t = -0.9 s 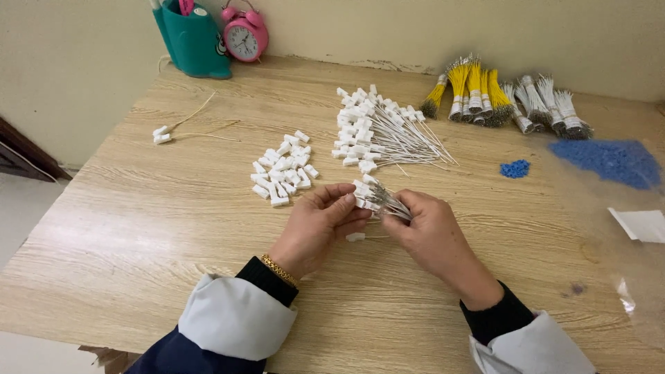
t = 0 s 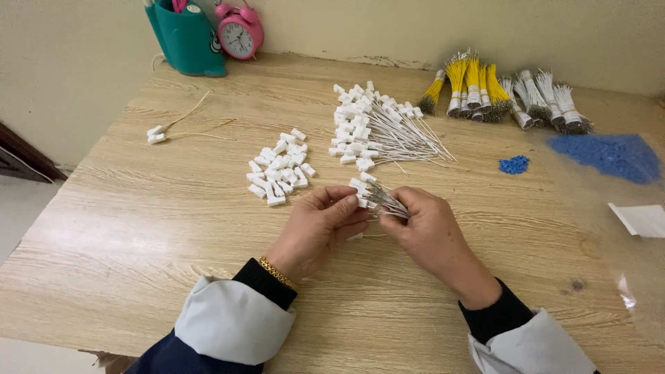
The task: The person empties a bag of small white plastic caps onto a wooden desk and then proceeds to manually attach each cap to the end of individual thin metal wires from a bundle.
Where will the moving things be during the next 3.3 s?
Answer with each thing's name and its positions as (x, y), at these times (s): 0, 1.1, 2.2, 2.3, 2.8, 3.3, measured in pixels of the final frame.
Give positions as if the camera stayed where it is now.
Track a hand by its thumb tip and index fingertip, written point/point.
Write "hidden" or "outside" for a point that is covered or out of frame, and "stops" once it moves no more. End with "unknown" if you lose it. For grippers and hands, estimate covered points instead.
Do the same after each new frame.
bundle of thin white wires: (390, 204) (436, 165) (408, 191) (407, 190) (392, 198) (381, 209)
left hand: (354, 197)/(355, 193) (348, 197)/(341, 176) (319, 176)/(320, 166) (322, 172)/(324, 160) (368, 188)/(372, 185) (347, 143)/(362, 129)
right hand: (380, 217)/(381, 211) (424, 172)/(416, 177) (397, 189)/(392, 205) (397, 189)/(391, 205) (385, 200)/(386, 214) (384, 218)/(392, 224)

